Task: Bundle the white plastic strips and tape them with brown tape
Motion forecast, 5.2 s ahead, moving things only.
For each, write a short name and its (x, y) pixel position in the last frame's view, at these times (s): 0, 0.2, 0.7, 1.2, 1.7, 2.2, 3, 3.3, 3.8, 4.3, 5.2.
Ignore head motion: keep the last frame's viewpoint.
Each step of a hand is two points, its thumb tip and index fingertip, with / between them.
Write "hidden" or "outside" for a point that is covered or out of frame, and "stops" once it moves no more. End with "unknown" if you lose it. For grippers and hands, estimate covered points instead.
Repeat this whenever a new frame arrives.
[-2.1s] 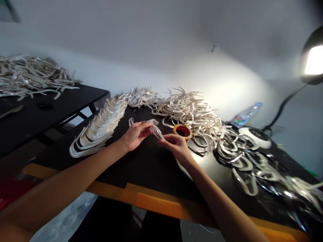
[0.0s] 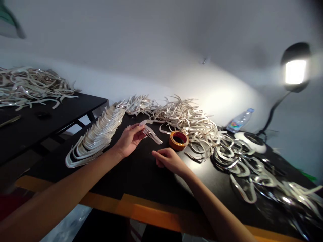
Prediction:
small bundle of white plastic strips: (150, 132) (152, 134) (152, 137) (153, 141) (153, 135) (166, 139) (159, 164) (161, 164) (162, 162) (161, 164) (163, 163)
left hand: (145, 126)/(144, 125) (146, 128)/(145, 126) (150, 131)/(149, 130) (153, 135)/(151, 134) (155, 137)/(154, 134) (158, 149)/(160, 146) (160, 160)/(155, 156) (160, 159)/(155, 153) (158, 159)/(161, 158) (159, 160)/(160, 154) (159, 164)/(160, 157)
right hand: (151, 152)/(157, 162) (155, 152)/(158, 144) (156, 148)/(156, 154) (152, 154)/(152, 159) (154, 150)/(155, 157) (166, 140)/(163, 137) (157, 149)/(164, 156) (159, 151)/(164, 159) (157, 158)/(166, 165) (156, 159)/(161, 164) (158, 156)/(161, 161)

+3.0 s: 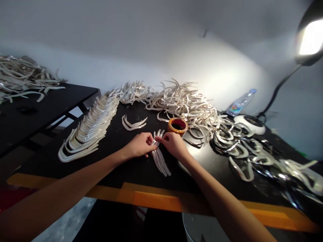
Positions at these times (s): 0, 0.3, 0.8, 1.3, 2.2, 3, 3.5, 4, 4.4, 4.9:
small bundle of white plastic strips: (158, 152) (160, 152) (161, 150) (160, 153) (162, 151) (163, 152) stops
left hand: (159, 149)/(153, 145) (158, 148)/(154, 142) (157, 148)/(160, 146) (157, 149)/(159, 143) (158, 152)/(158, 145) (161, 157)/(160, 136) (163, 159)/(162, 135) (163, 155)/(162, 136) stops
right hand: (155, 137)/(163, 145) (158, 139)/(163, 147) (155, 147)/(165, 153) (155, 147)/(160, 152) (157, 144)/(159, 150) (157, 145)/(160, 148) stops

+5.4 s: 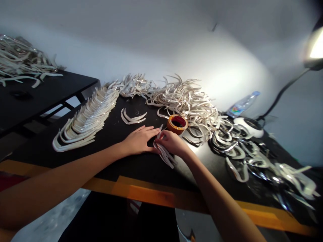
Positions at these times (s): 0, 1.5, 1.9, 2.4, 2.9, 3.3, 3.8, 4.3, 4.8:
small bundle of white plastic strips: (162, 148) (155, 130) (154, 121) stops
left hand: (161, 152)/(161, 132) (158, 139)/(155, 134) (156, 122)/(152, 126) (159, 127)/(157, 126) (159, 129)/(157, 129) (159, 130)/(156, 131) (158, 129)/(156, 131) (160, 135)/(157, 132) (158, 134)/(155, 131)
right hand: (156, 141)/(160, 141) (156, 132)/(155, 136) (159, 127)/(157, 129) (160, 125)/(158, 127) (159, 124)/(158, 127) (159, 124)/(158, 127) (158, 125)/(157, 128) (159, 125)/(158, 127) (157, 127)/(157, 126)

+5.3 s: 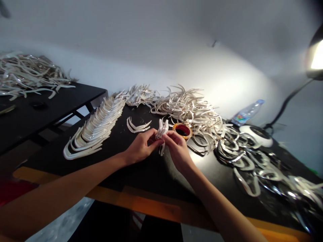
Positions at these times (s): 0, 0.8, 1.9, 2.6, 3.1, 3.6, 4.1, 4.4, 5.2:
small bundle of white plastic strips: (162, 134) (166, 137) (165, 137) (166, 137) (166, 142) (161, 150) (164, 157) (163, 155) (162, 148)
left hand: (165, 143)/(161, 142) (167, 146)/(161, 146) (165, 148)/(162, 146) (167, 148)/(162, 149) (169, 154)/(167, 152) (164, 157)/(154, 160) (161, 159)/(160, 153) (164, 167)/(162, 154) (160, 157)/(161, 150)
right hand: (165, 134)/(164, 136) (172, 132)/(165, 128) (169, 131)/(168, 143) (167, 132)/(167, 143) (170, 131)/(168, 139) (162, 135)/(164, 145) (157, 139)/(163, 149) (158, 141)/(164, 148) (167, 139)/(160, 133)

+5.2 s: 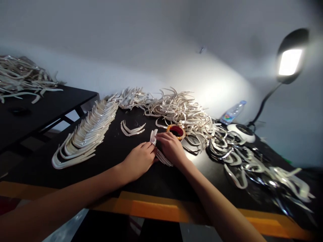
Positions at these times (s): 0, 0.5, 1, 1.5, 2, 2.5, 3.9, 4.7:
small bundle of white plastic strips: (157, 150) (157, 150) (157, 150) (160, 153) (158, 151) (158, 146) (154, 140) (165, 166)
roll of brown tape: (176, 132) (174, 134) (174, 141) (160, 148) (172, 142) (162, 150) (167, 156) (161, 140)
left hand: (156, 159)/(156, 152) (149, 153)/(157, 151) (148, 149)/(157, 149) (149, 149)/(157, 150) (149, 152)/(159, 152) (150, 153)/(160, 150) (150, 150)/(154, 150) (157, 169)/(166, 160)
right hand: (162, 140)/(154, 135) (180, 130)/(179, 132) (173, 138)/(175, 132) (161, 142)/(160, 143) (165, 140)/(169, 138) (157, 142)/(162, 145) (160, 151)/(165, 152) (164, 141)/(157, 131)

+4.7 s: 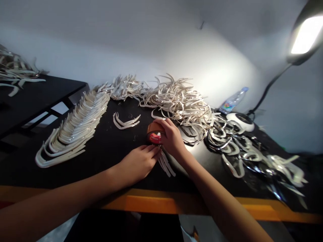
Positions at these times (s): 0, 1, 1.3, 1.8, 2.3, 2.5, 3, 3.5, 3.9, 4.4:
small bundle of white plastic strips: (163, 159) (163, 155) (163, 153) (162, 153) (159, 150) (159, 151) (152, 129) (154, 137) stops
roll of brown tape: (156, 132) (166, 127) (168, 124) (171, 124) (158, 144) (156, 145) (155, 151) (170, 127) (173, 124) (174, 127)
left hand: (154, 162)/(163, 153) (162, 164)/(165, 152) (163, 164)/(165, 153) (147, 154)/(162, 154) (143, 138)/(155, 134) (143, 140)/(150, 143) (143, 140)/(150, 140) (144, 139)/(154, 136) (148, 142)/(156, 139) (146, 140)/(151, 141)
right hand: (160, 133)/(153, 123) (173, 127)/(167, 115) (174, 125)/(169, 113) (177, 125)/(173, 113) (160, 141)/(153, 135) (159, 140)/(153, 135) (155, 146)/(150, 141) (174, 126)/(176, 114) (178, 123)/(182, 117) (177, 124)/(179, 117)

